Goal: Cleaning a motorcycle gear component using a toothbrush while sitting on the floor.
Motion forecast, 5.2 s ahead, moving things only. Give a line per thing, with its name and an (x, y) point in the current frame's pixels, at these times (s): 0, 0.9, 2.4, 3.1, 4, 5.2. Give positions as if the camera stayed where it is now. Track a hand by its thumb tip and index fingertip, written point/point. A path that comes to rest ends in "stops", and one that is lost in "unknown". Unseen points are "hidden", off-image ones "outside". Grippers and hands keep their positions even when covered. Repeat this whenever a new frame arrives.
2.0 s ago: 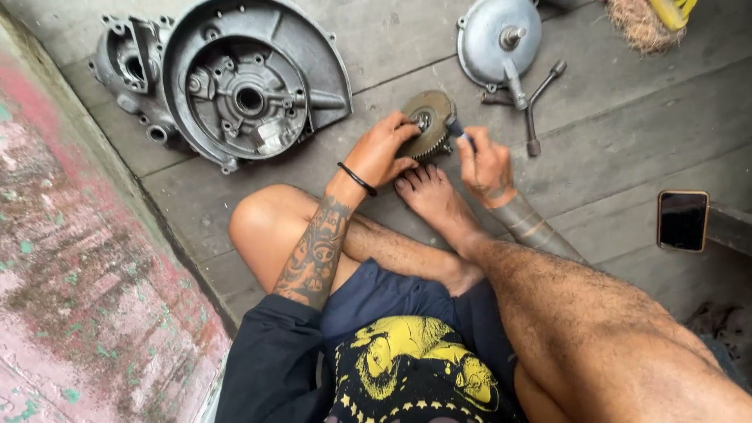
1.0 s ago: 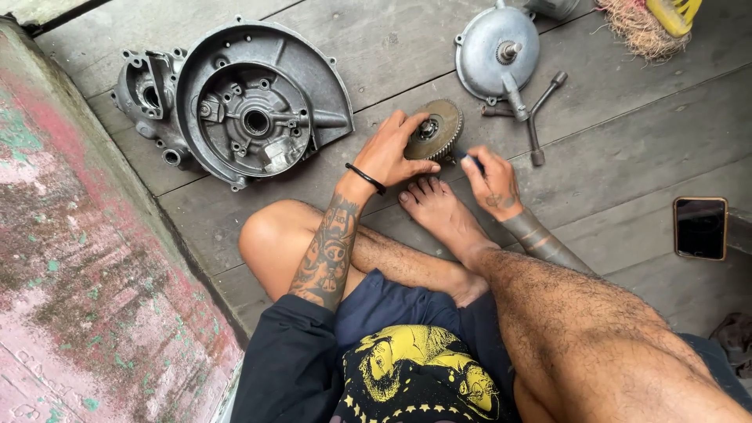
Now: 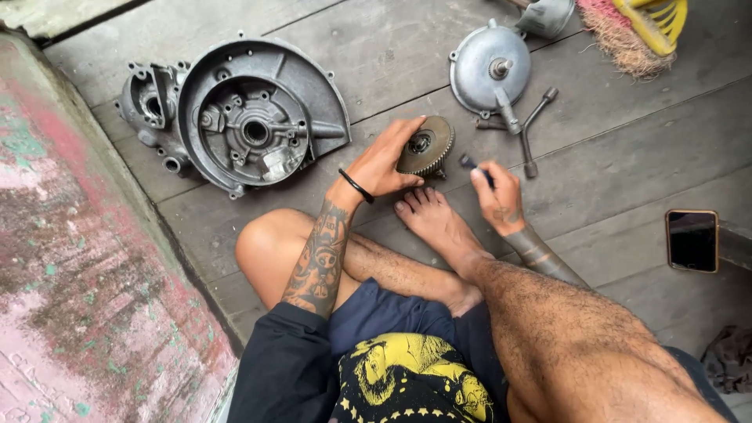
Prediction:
dark blue toothbrush: (479, 172) (468, 138) (459, 158) (484, 164) (483, 156) (488, 146)
left hand: (419, 185)/(425, 115) (402, 193)/(414, 143) (417, 149)/(419, 130) (407, 160)/(414, 151) (405, 154)/(413, 155) (420, 158)/(425, 122)
right hand: (446, 183)/(448, 183) (446, 164)/(444, 171) (424, 177)/(432, 172) (474, 163)/(477, 176) (474, 152)/(478, 161) (475, 148)/(482, 159)

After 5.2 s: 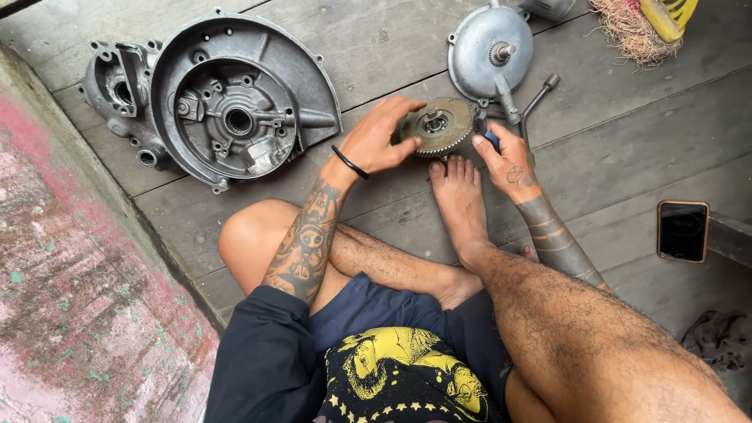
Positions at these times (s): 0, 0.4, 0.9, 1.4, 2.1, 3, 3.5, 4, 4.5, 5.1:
metal gear cluster on shaft: (438, 127) (446, 124) (430, 99) (428, 97) (439, 96) (437, 100) (435, 106) (433, 112) (435, 123) (430, 121)
dark blue toothbrush: (489, 134) (491, 135) (481, 140) (471, 145) (491, 129) (491, 133) (482, 140) (475, 151) (507, 128) (492, 141)
left hand: (418, 146)/(424, 107) (435, 156)/(444, 95) (422, 105)/(421, 77) (421, 101)/(418, 76) (425, 128)/(422, 64) (420, 137)/(420, 78) (411, 141)/(420, 80) (404, 143)/(420, 84) (403, 149)/(425, 99) (409, 117)/(424, 91)
right hand: (476, 136)/(482, 147) (475, 135)/(479, 142) (468, 148)/(464, 141) (450, 148)/(455, 144) (447, 164)/(451, 150) (471, 138)/(477, 127) (462, 146)/(473, 137) (459, 157)/(463, 152) (479, 136)/(482, 122) (468, 148)/(470, 122)

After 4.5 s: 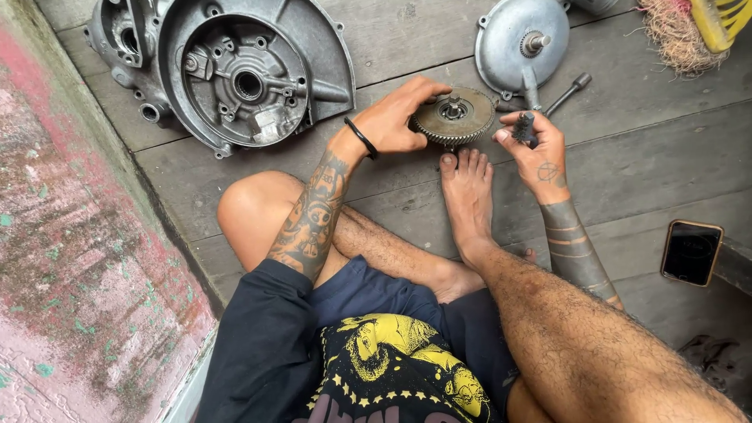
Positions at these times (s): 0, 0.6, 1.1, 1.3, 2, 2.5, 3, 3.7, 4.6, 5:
dark blue toothbrush: (525, 129) (509, 141) (515, 142) (517, 140) (524, 136) (523, 137) (523, 135) (520, 136) (521, 135) (501, 123)
left hand: (417, 140)/(447, 90) (428, 107)/(447, 82) (431, 103)/(445, 85) (433, 105)/(446, 85) (430, 105)/(442, 86) (429, 106)/(438, 87) (433, 94)/(439, 79) (430, 110)/(445, 82) (434, 105)/(441, 87) (425, 108)/(445, 89)
right hand: (496, 135)/(501, 120) (483, 146)/(489, 120) (490, 146)/(491, 120) (491, 144)/(492, 120) (496, 137)/(494, 118) (495, 138)/(493, 120) (495, 137)/(493, 118) (492, 137)/(493, 117) (493, 137)/(492, 118) (508, 131)/(498, 120)

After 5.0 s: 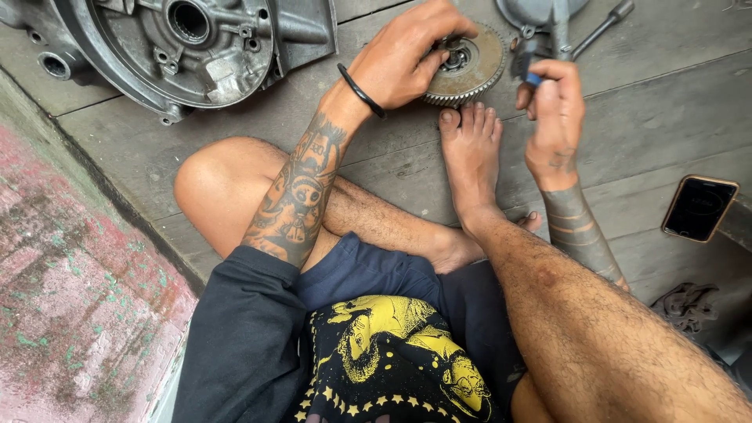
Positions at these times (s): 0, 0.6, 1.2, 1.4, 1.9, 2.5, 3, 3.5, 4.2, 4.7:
metal gear cluster on shaft: (462, 63) (449, 68) (450, 58) (447, 57) (437, 68) (452, 63) (457, 58) (466, 53) (473, 54) (471, 67)
dark blue toothbrush: (533, 76) (520, 85) (498, 83) (504, 73) (503, 84) (511, 83) (521, 72) (539, 75) (532, 82) (532, 86)
left hand: (437, 56)/(468, 31) (422, 68)/(442, 53) (448, 97)/(434, 56) (453, 104)/(437, 51) (438, 124)/(441, 0) (435, 118)/(463, 42) (427, 98)/(463, 49) (432, 89)/(480, 37) (475, 103)/outside (450, 108)/(504, 36)
right hand: (542, 89)/(529, 72) (518, 91)/(517, 85) (452, 110)/(463, 100) (466, 109)/(469, 90) (500, 79)/(497, 77) (513, 84)/(510, 76) (519, 79)/(518, 70) (535, 79)/(536, 71) (528, 83)/(528, 79) (460, 125)/(465, 108)

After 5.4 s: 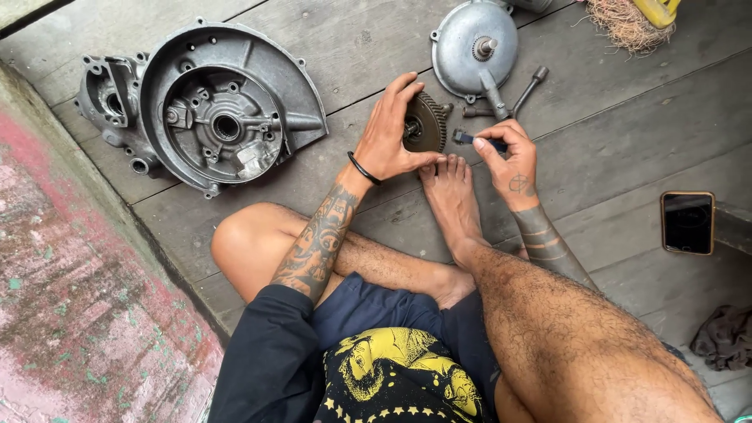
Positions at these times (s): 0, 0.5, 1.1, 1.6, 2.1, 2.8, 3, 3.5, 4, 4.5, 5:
metal gear cluster on shaft: (424, 126) (428, 128) (427, 131) (426, 122) (437, 127) (434, 130) (430, 125) (434, 126) (438, 127) stops
left hand: (444, 160)/(423, 80) (432, 165)/(439, 102) (425, 166)/(447, 112) (454, 158)/(428, 81) (438, 162)/(441, 89) (456, 160)/(446, 103) (454, 147)/(425, 89) (452, 160)/(431, 89) (441, 161)/(444, 98) (436, 157)/(450, 99) (445, 159)/(447, 86)
right hand: (447, 166)/(448, 154) (456, 148)/(458, 142) (470, 137)/(473, 134) (477, 134)/(479, 133) (482, 130)/(484, 129) (475, 136)/(478, 133) (480, 137)/(484, 134) (481, 131)/(484, 130) (483, 131)/(487, 129) (475, 130)/(479, 127) (482, 130)/(488, 126)

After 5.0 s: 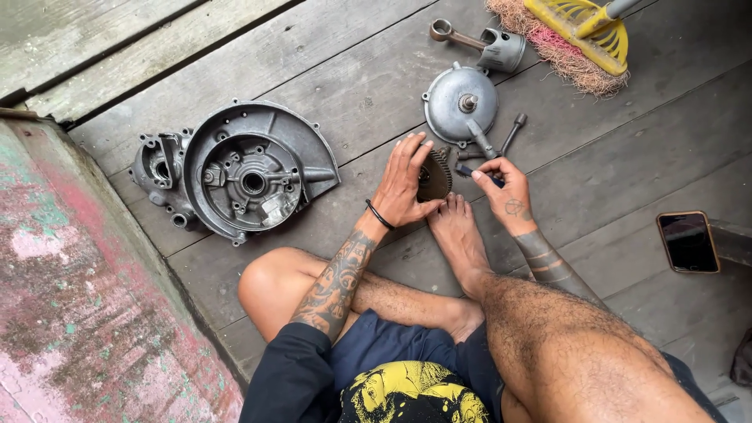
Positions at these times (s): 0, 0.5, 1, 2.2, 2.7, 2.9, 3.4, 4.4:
right hand: (472, 174)/(477, 171) (465, 170)/(469, 164) (470, 171)/(476, 164) (464, 171)/(467, 164) (466, 161)/(470, 156) (468, 160)/(473, 155) (462, 161)/(469, 158) (471, 163)/(476, 161)

